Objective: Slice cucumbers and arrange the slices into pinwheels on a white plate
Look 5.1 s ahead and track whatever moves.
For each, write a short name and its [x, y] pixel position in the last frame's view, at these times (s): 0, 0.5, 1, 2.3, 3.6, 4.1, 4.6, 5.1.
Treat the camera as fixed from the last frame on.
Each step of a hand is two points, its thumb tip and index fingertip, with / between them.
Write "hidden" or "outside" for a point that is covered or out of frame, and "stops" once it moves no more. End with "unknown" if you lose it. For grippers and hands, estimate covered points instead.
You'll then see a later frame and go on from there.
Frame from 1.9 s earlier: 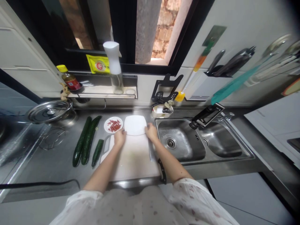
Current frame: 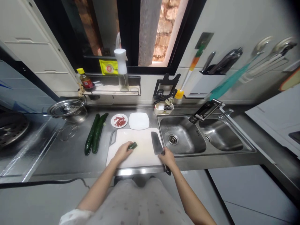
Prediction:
cleaver with black handle: [158, 148] [154, 147] [142, 145] [139, 146] [138, 144] [140, 148] [138, 145] [139, 148]
right hand: [161, 154]/[161, 152] [157, 152]/[157, 152] [146, 151]/[146, 152] [143, 152]/[143, 153] [142, 151]/[141, 150] [145, 156]/[144, 156] [143, 152]/[142, 152] [145, 155]/[143, 155]

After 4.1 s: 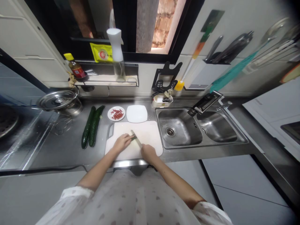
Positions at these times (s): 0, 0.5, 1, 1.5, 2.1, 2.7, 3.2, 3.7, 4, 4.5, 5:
cleaver with black handle: [138, 141] [136, 138] [137, 141] [136, 139] [137, 141] [134, 137] [138, 142] [135, 138] [133, 135] [137, 142] [140, 146]
right hand: [143, 148]/[142, 148] [141, 145]/[140, 145] [143, 148]/[141, 148] [141, 146]/[140, 145] [142, 147]/[140, 147] [139, 143]/[138, 142] [142, 150]/[141, 149] [140, 144]/[138, 143] [138, 142]/[137, 141] [142, 149]/[141, 149] [145, 154]/[144, 153]

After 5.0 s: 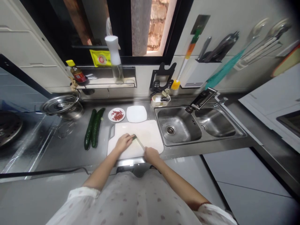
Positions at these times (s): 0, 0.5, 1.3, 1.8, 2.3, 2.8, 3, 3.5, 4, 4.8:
cleaver with black handle: [141, 144] [141, 144] [139, 135] [140, 138] [143, 140] [145, 139] [147, 138] [148, 139] [148, 138] [143, 135]
thin cucumber slice: hidden hidden hidden [134, 134] [135, 135] [125, 129] [119, 128] stops
left hand: [132, 139]/[135, 135] [132, 139]/[135, 135] [131, 139]/[132, 133] [122, 133]/[122, 130] [135, 136]/[135, 135] [126, 128]/[125, 129] [120, 127]/[118, 127] [116, 126]/[117, 125] [116, 126]/[117, 126] [126, 135]/[126, 135]
right hand: [147, 152]/[146, 151] [146, 151]/[145, 151] [145, 140]/[144, 141] [148, 141]/[146, 136] [150, 143]/[147, 136] [154, 144]/[152, 137] [155, 144]/[154, 137] [156, 144]/[154, 137] [156, 144]/[154, 137] [149, 139]/[148, 137]

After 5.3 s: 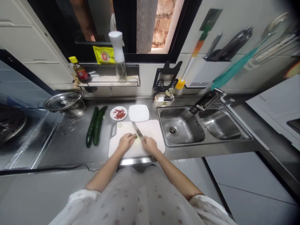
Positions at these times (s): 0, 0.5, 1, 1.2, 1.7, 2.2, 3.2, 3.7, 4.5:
cleaver with black handle: [140, 134] [138, 134] [138, 134] [138, 134] [138, 136] [141, 140] [139, 138] [137, 134] [137, 135]
right hand: [143, 139]/[143, 140] [143, 141]/[142, 140] [143, 141]/[142, 140] [143, 141]/[142, 140] [143, 143]/[142, 142] [146, 147]/[144, 147] [144, 145]/[142, 145] [141, 141]/[140, 140] [142, 142]/[140, 141]

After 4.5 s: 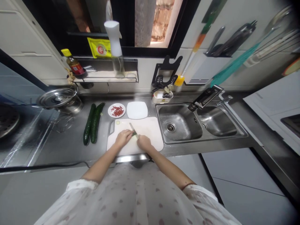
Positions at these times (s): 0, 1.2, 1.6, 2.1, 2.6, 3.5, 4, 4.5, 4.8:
right hand: [140, 139]/[138, 138] [139, 139]/[138, 138] [139, 139]/[138, 138] [143, 144]/[141, 143] [139, 138]/[138, 137] [140, 140]/[139, 140] [139, 138]/[138, 138] [142, 144]/[141, 144] [141, 142]/[140, 141]

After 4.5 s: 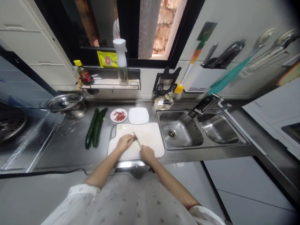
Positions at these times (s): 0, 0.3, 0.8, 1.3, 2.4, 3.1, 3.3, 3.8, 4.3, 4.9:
cleaver with black handle: [139, 142] [138, 140] [136, 137] [140, 145] [142, 143] [144, 148] [144, 147] [145, 144] [146, 143] [146, 141]
thin cucumber slice: hidden hidden hidden hidden [140, 139] [139, 143] [138, 142] [123, 130] [122, 128] [122, 127]
left hand: [133, 139]/[136, 137] [133, 139]/[136, 137] [133, 139]/[136, 137] [133, 139]/[136, 137] [125, 132]/[126, 130] [138, 144]/[138, 142] [138, 142]/[137, 142] [124, 130]/[122, 132] [122, 127]/[120, 128] [120, 126]/[120, 127]
right hand: [143, 149]/[142, 149] [142, 147]/[141, 146] [140, 144]/[139, 143] [145, 152]/[144, 152] [152, 148]/[149, 142] [150, 150]/[148, 144] [151, 150]/[148, 144] [154, 149]/[151, 142] [155, 148]/[152, 142] [155, 146]/[152, 141]

